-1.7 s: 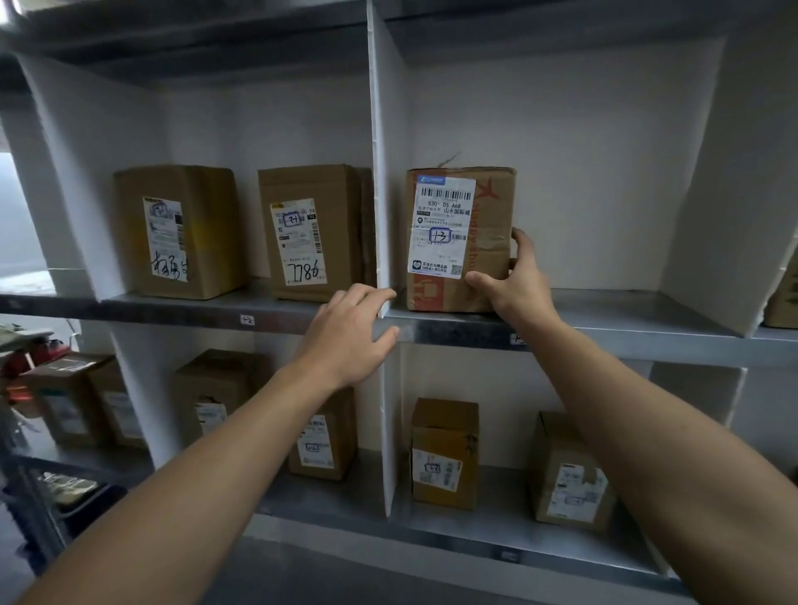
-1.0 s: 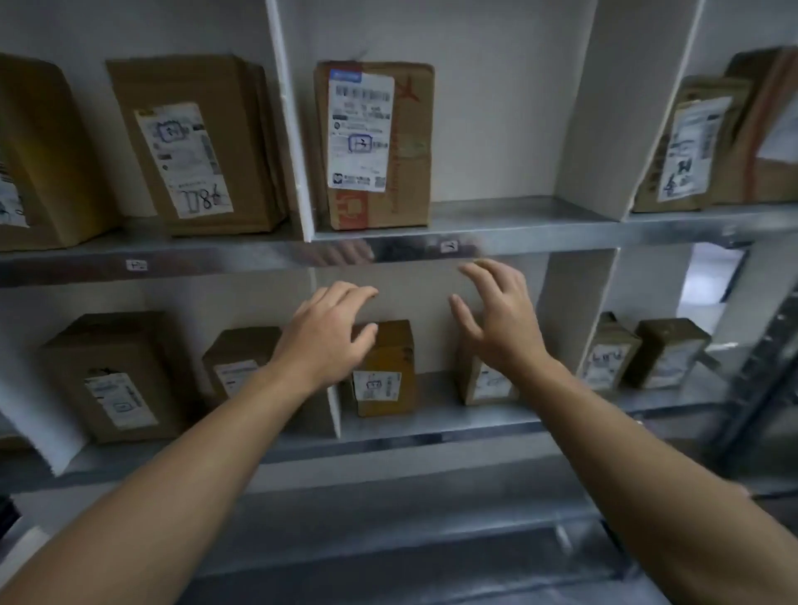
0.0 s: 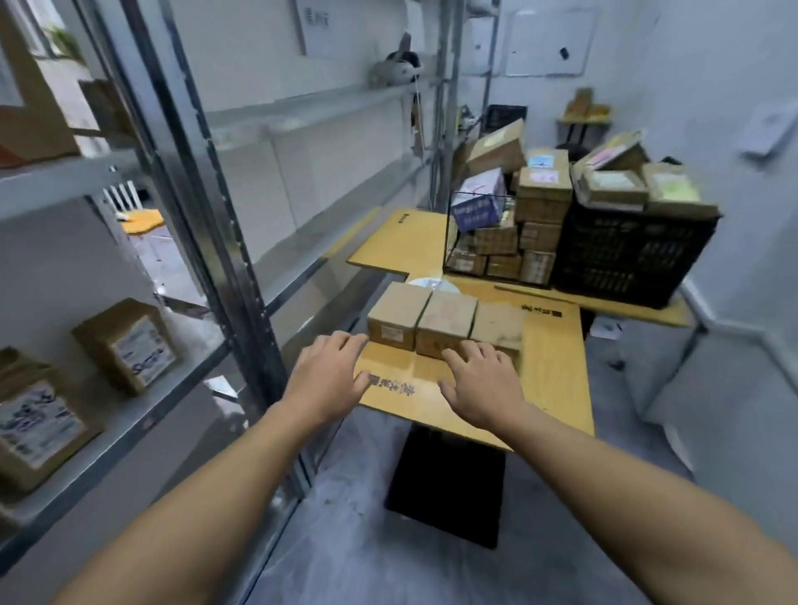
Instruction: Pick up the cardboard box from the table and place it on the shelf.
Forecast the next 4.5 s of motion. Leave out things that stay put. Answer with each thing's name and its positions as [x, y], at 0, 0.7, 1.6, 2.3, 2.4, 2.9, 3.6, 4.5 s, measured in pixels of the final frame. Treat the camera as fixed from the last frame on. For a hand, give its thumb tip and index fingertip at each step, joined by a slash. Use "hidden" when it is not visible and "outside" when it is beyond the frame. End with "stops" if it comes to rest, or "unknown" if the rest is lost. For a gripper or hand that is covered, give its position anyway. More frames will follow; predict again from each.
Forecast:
small cardboard box with white barcode label: [499, 331] [499, 331] [507, 327] [533, 298] [533, 298] [532, 312] [503, 315] [212, 424]
left hand: [369, 367]/[365, 333] [479, 328]/[479, 312] [492, 331]/[487, 321] [527, 305]/[512, 289] [533, 309]/[516, 293] [510, 320]/[509, 300] [496, 331]/[478, 311] [171, 525]/[113, 510]
right hand: [438, 377]/[446, 354] [511, 340]/[516, 331] [511, 338]/[519, 326] [550, 311]/[550, 298] [550, 305]/[549, 300] [552, 325]/[553, 313] [526, 320]/[523, 307] [255, 432]/[240, 379]

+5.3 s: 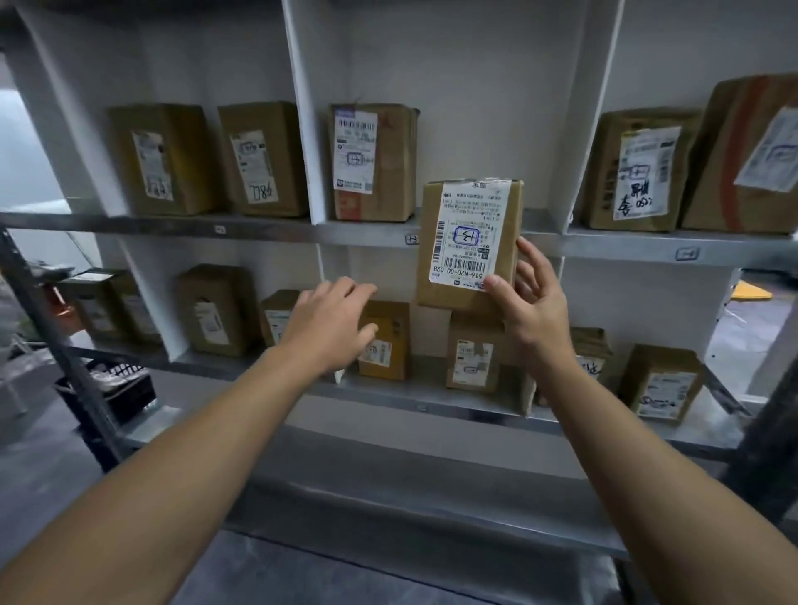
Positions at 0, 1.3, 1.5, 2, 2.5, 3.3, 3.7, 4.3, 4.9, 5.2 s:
small cardboard box with white barcode label: [470, 246] [481, 180] [480, 182] stops
left hand: [378, 319]/[374, 276] [430, 210]/[426, 183] [423, 216]/[420, 188] [423, 275]/[425, 246] [528, 423]/[538, 393] outside outside outside outside outside
right hand: [487, 276]/[516, 238] [492, 192]/[523, 159] [487, 194]/[517, 163] [481, 273]/[498, 248] [607, 476]/[630, 457] outside outside outside unknown

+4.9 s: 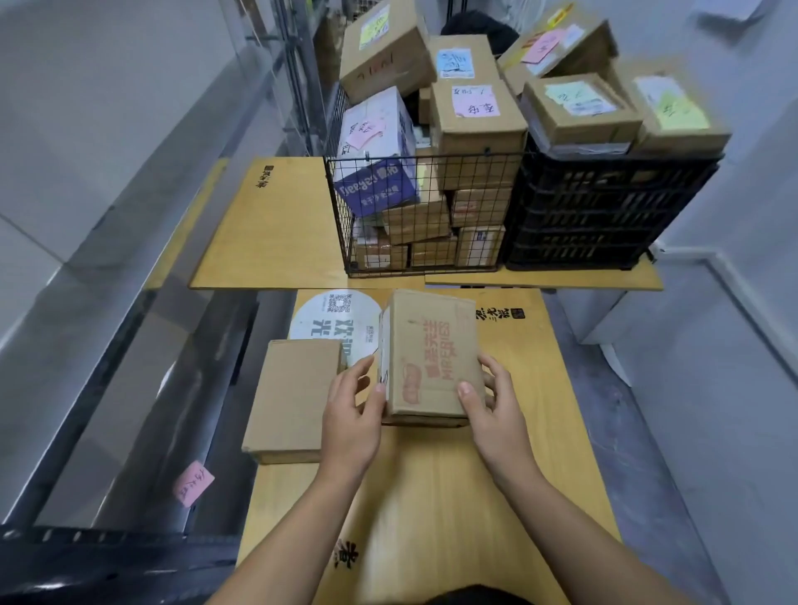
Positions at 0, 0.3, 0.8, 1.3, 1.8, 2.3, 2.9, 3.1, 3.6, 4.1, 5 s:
cardboard box with red lettering and yellow-cornered label: [430, 357] [436, 349] [458, 338] [409, 388] outside hidden hidden hidden hidden hidden hidden
left hand: [380, 384]/[374, 356] [418, 390]/[393, 356] [419, 389]/[410, 357] [406, 454]/[379, 415] outside unknown
right hand: [464, 383]/[477, 353] [478, 387]/[472, 359] [498, 374]/[501, 350] [463, 423]/[456, 379] outside/[286, 586] unknown

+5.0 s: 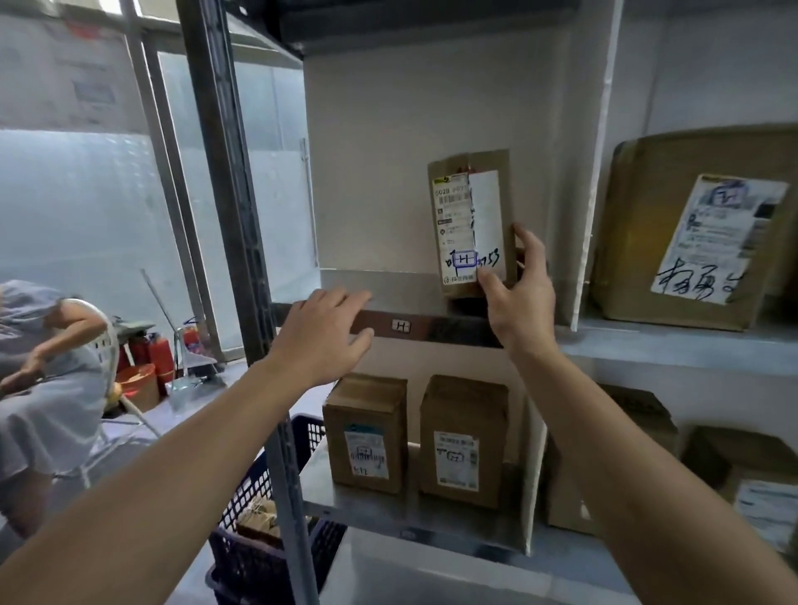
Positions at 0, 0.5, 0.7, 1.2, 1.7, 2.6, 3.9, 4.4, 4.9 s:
left hand: [371, 325]/[366, 292] [378, 303]/[376, 269] [374, 305]/[375, 271] [366, 320]/[368, 284] [510, 467]/[525, 426] unknown
right hand: [485, 266]/[520, 221] [472, 273]/[519, 217] [465, 271]/[514, 214] [465, 282]/[499, 244] [616, 506]/[631, 474] unknown

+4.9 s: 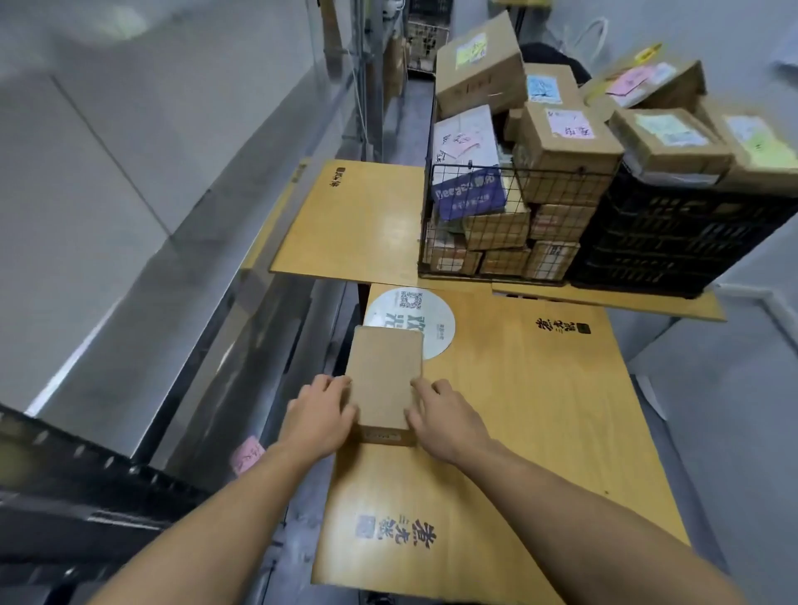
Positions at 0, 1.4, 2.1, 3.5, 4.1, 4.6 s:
plain cardboard box with blue-cornered label: [384, 383] [351, 431] outside hidden hidden hidden
left hand: [354, 398]/[348, 375] [351, 500]/[327, 477] outside unknown
right hand: [410, 404]/[415, 382] [402, 462]/[383, 426] outside unknown

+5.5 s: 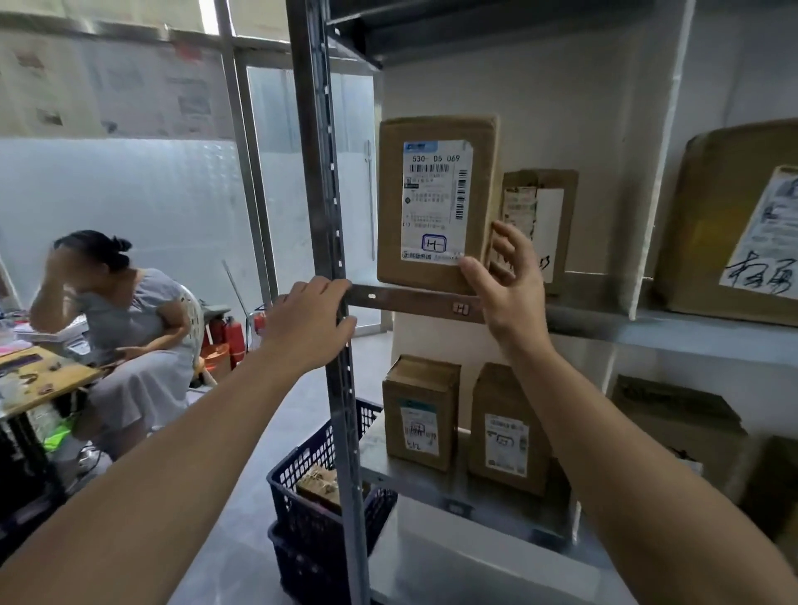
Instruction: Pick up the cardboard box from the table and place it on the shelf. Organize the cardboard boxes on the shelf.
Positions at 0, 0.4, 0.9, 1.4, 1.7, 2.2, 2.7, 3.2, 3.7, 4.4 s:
plain cardboard box with blue-cornered label: [439, 206] [402, 194] [424, 221] [414, 221] [415, 221] [415, 221] [414, 221] [417, 220] [408, 214] [408, 214]
left hand: [353, 314]/[345, 280] [337, 280]/[336, 250] [335, 282]/[338, 256] [334, 288]/[338, 263] [350, 289]/[358, 264] [395, 199]/[391, 165] [404, 199]/[387, 161] [405, 202]/[386, 161] [403, 191]/[384, 152] [516, 205]/[510, 161]
right hand: [462, 257]/[491, 218] [418, 230]/[443, 202] [430, 243]/[462, 217] [422, 242]/[463, 217] [424, 251]/[450, 227] [434, 187]/[459, 152] [435, 189]/[455, 152] [441, 195]/[461, 154] [440, 187]/[464, 153] [564, 205]/[589, 169]

